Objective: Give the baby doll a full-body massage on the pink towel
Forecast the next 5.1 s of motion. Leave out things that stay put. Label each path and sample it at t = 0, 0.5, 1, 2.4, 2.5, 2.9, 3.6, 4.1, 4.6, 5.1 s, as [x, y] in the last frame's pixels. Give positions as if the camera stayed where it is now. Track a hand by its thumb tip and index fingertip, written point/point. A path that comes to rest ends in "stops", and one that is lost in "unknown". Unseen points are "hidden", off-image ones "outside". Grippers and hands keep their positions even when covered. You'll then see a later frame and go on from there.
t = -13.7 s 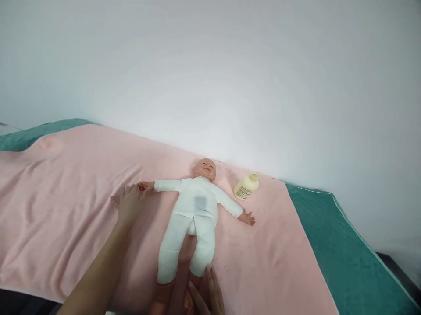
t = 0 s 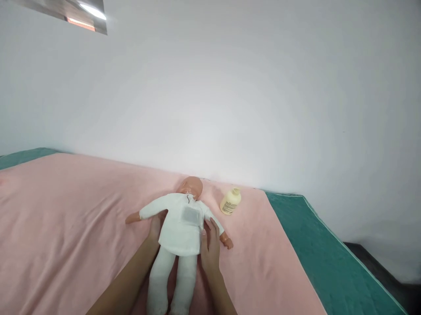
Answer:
right hand: [205, 230]/[206, 219] [197, 253]/[189, 245] [188, 242]/[182, 245] [189, 233]/[187, 227] [188, 232]/[186, 228] [197, 215]/[192, 218] [191, 211]/[188, 205] [190, 211]/[188, 204] [190, 222]/[190, 212] [188, 248]/[180, 248]

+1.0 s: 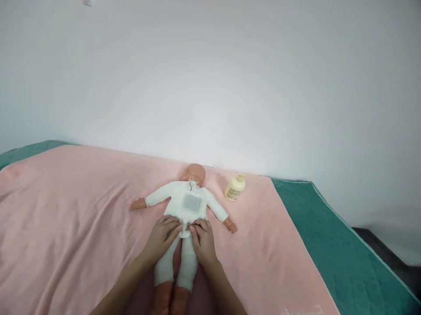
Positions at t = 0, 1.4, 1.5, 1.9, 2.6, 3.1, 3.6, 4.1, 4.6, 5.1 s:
left hand: [181, 227]/[184, 230] [182, 216]/[186, 213] [183, 215]/[187, 212] [186, 197]/[188, 200] [190, 197]/[192, 194] [190, 198]/[192, 191] [184, 202]/[189, 197] [178, 226]/[180, 231] [180, 224]/[184, 225] [181, 223]/[185, 217]
right hand: [193, 226]/[187, 229] [194, 218]/[191, 213] [193, 217]/[190, 213] [201, 201]/[196, 204] [195, 197]/[192, 192] [194, 198]/[192, 191] [194, 208]/[194, 198] [193, 232]/[186, 232] [192, 228]/[187, 224] [192, 224]/[187, 219]

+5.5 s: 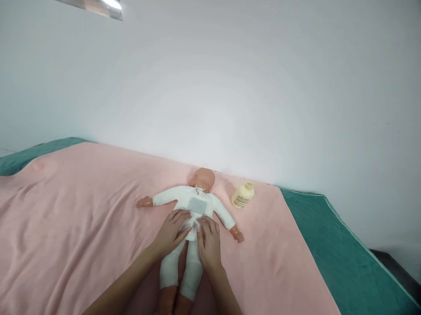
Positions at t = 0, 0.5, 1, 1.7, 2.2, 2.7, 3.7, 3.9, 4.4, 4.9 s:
left hand: [189, 227]/[193, 217] [192, 216]/[194, 212] [201, 205]/[200, 202] [200, 199]/[200, 195] [194, 207]/[196, 197] [188, 230]/[189, 234] [190, 227]/[193, 217] [190, 227]/[193, 217] [191, 220]/[193, 214] [200, 200]/[200, 201]
right hand: [199, 227]/[196, 220] [202, 215]/[197, 215] [202, 204]/[198, 204] [201, 202]/[200, 196] [205, 208]/[203, 201] [200, 235]/[191, 238] [197, 224]/[193, 223] [197, 223]/[193, 223] [198, 217]/[195, 217] [204, 199]/[200, 203]

